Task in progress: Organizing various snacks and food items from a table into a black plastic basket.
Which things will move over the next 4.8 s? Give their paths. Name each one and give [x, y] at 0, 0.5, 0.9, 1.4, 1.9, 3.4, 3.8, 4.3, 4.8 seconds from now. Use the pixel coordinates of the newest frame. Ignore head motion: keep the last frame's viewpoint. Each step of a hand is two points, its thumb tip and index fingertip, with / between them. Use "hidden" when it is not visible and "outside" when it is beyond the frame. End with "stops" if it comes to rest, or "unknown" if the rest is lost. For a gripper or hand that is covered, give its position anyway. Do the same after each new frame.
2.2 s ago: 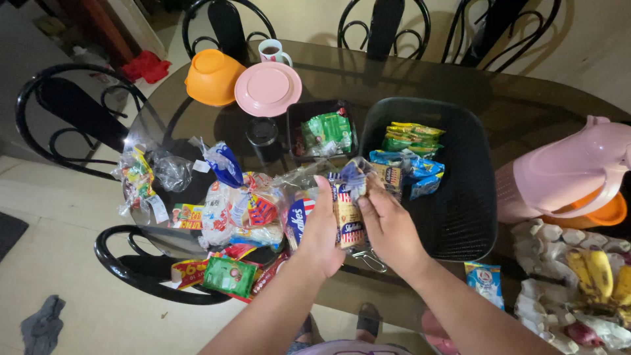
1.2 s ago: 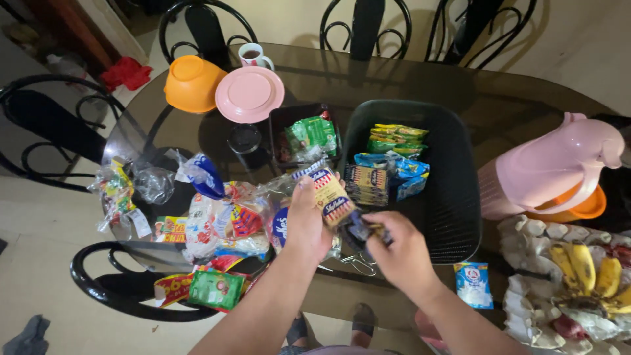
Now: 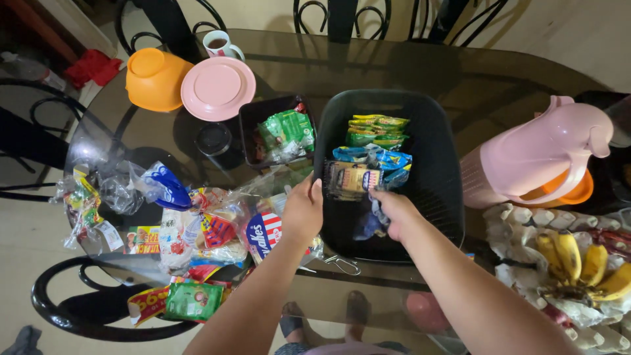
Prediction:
blue-grey cloth: [372, 219] [366, 220] [408, 205] [436, 201] [431, 203] [424, 195] [382, 211] [456, 216] [453, 216]
SkyFlakes cracker packet: hidden hidden hidden hidden hidden [326, 197] [339, 230] [308, 228] [317, 228]
clear SkyFlakes bag: [268, 227] [268, 227] [268, 227] [268, 227] [288, 234] [282, 247] stops
left hand: [318, 181]/[317, 171] [318, 188]/[315, 177] [315, 185]/[314, 177] [318, 182]/[315, 174] [290, 217]/[290, 211] [303, 206]/[307, 197] [339, 211]/[345, 214] [300, 188]/[297, 192] [320, 196]/[313, 187]
right hand: [371, 190]/[366, 195] [360, 180]/[364, 195] [400, 181]/[407, 189] [427, 199]/[435, 190] [422, 202]/[430, 194] [420, 199]/[427, 182] [357, 238]/[349, 211] [446, 191]/[473, 174] [445, 202]/[452, 189]

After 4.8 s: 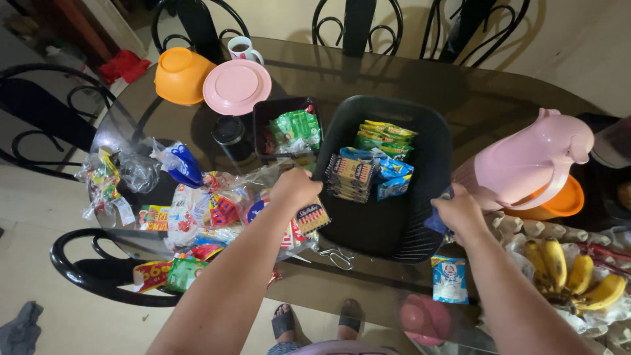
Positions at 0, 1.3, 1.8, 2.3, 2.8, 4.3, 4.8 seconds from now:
black plastic basket: [383, 177] [152, 116] [29, 121] [42, 119] [77, 120] [21, 108] [69, 122]
blue-grey cloth: [440, 215] [262, 136] [140, 138] [134, 135] [153, 140] outside [7, 124]
SkyFlakes cracker packet: [311, 215] [72, 222] outside outside [9, 175] outside outside
bunch of green and yellow sachets: [385, 138] [385, 138] [385, 138] [385, 138] [385, 138] [385, 138] [178, 144]
left hand: [316, 185]/[311, 177] [53, 163]/[54, 162] outside outside [9, 136]/[16, 137] outside outside
right hand: [433, 201]/[441, 191] [247, 120]/[243, 91] [126, 123]/[129, 97] [121, 123]/[134, 99] [144, 126]/[159, 110] outside/[9, 111] [122, 153]/[130, 126]

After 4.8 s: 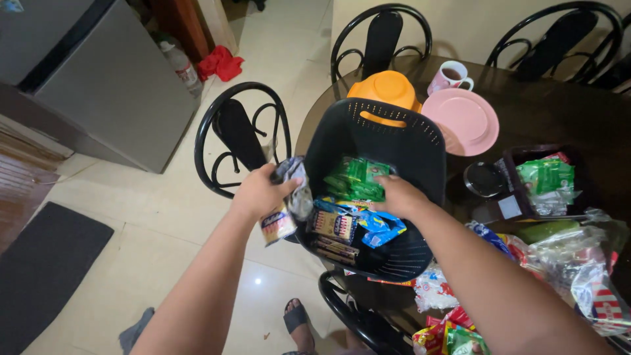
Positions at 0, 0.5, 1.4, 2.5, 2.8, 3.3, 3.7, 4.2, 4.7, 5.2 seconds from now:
blue-grey cloth: [295, 185] [297, 172] [300, 176] [304, 180] [302, 178] [302, 178] [302, 178] [302, 175] stops
bunch of green and yellow sachets: [359, 180] [359, 176] [360, 174] [370, 150] [369, 144] stops
bunch of blue sachets: [369, 220] [369, 220] [369, 220] [369, 220] [364, 217] [365, 192] [356, 172] [367, 173] stops
left hand: [299, 183]/[273, 171] [303, 175]/[294, 170] [306, 179]/[292, 167] [308, 180]/[295, 171] [306, 180]/[291, 166] [306, 179]/[294, 175] [308, 179]/[293, 173] [306, 180]/[288, 165] [307, 176]/[291, 164] [306, 177]/[292, 168]
right hand: [373, 210]/[375, 178] [369, 208]/[361, 181] [375, 195]/[356, 185] [372, 165]/[382, 160] [356, 228]/[366, 201] [374, 178]/[377, 181] [365, 186]/[374, 178] [343, 240]/[342, 211] [338, 234]/[339, 213] [336, 219]/[329, 197]

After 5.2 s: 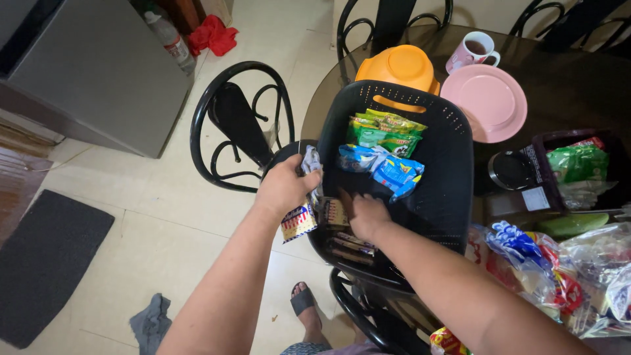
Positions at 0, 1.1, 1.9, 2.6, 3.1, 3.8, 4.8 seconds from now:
black plastic basket: [393, 184] [398, 184] [396, 186] [395, 188] [396, 187] [395, 186] [407, 199]
blue-grey cloth: [313, 168] [317, 168] [316, 168] [314, 173] [315, 174] [316, 171] [451, 198]
SkyFlakes cracker packet: [336, 212] [356, 183] [356, 183] [356, 183] [356, 183] hidden hidden
SkyFlakes cracker packet: [298, 221] [301, 221] [304, 222] [299, 224] [300, 225] [300, 222] [364, 220]
stack of cracker packets: [352, 247] [357, 229] [358, 233] [353, 244] [360, 228] [355, 174] [373, 191]
left hand: [320, 175]/[302, 162] [323, 174]/[301, 155] [324, 175]/[301, 159] [321, 178]/[298, 159] [321, 178]/[300, 161] [323, 175]/[301, 159] [329, 178]/[337, 190]
right hand: [349, 213]/[341, 189] [364, 241]/[375, 214] [367, 232]/[372, 213] [367, 246]/[359, 231] [362, 232]/[362, 217] [361, 168]/[370, 152] [469, 190]/[463, 170]

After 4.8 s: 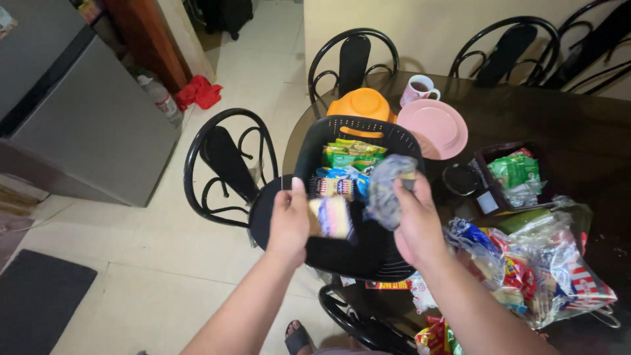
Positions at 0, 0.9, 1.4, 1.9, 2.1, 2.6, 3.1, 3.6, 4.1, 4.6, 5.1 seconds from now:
blue-grey cloth: [388, 189] [389, 209] [415, 174] [416, 173] [403, 170] [342, 189] [302, 169] stops
SkyFlakes cracker packet: [329, 218] [373, 210] [376, 194] [332, 185] stops
SkyFlakes cracker packet: hidden hidden hidden [369, 219] [369, 219] [369, 219] [361, 228] [355, 224] [352, 230] [361, 212] [356, 212]
left hand: [297, 184]/[306, 196] [342, 201]/[355, 201] [363, 206]/[352, 194] [359, 207]/[359, 201] [358, 212]/[358, 202] [334, 185]/[330, 172] [296, 178]/[296, 163] [295, 183]/[296, 165] stops
right hand: [399, 181]/[395, 168] [402, 186]/[380, 181] [399, 179]/[402, 172] [412, 184]/[419, 170] [403, 182]/[411, 168] [354, 210]/[360, 184] [378, 263]/[356, 238] [347, 239]/[357, 229] [358, 229]/[354, 222] [367, 224]/[367, 203] [364, 222]/[367, 204]

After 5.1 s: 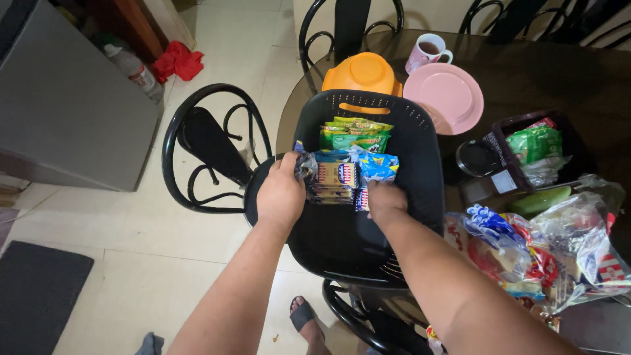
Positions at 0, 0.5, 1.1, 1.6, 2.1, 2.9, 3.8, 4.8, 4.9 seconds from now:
blue-grey cloth: [306, 164] [305, 164] [311, 162] [398, 178] [516, 219] [530, 263] [608, 285] [457, 262] [454, 275]
SkyFlakes cracker packet: hidden hidden hidden hidden hidden [578, 257] outside [446, 222] [432, 227]
clear SkyFlakes bag: [584, 245] [584, 245] [584, 245] [584, 245] [584, 245] [583, 256] outside outside outside
left hand: [299, 179]/[297, 158] [299, 179]/[298, 156] [306, 178]/[303, 155] [390, 180]/[391, 157] [511, 222]/[506, 200] [532, 265]/[523, 250] [618, 290]/[605, 272] [457, 304]/[468, 282] [463, 317]/[481, 292]
right hand: [374, 209]/[377, 189] [363, 192]/[374, 192] [377, 192]/[388, 190] [428, 181]/[419, 154] [565, 236]/[549, 209] [582, 280]/[568, 267] outside [471, 226]/[436, 222] [458, 233]/[419, 227]

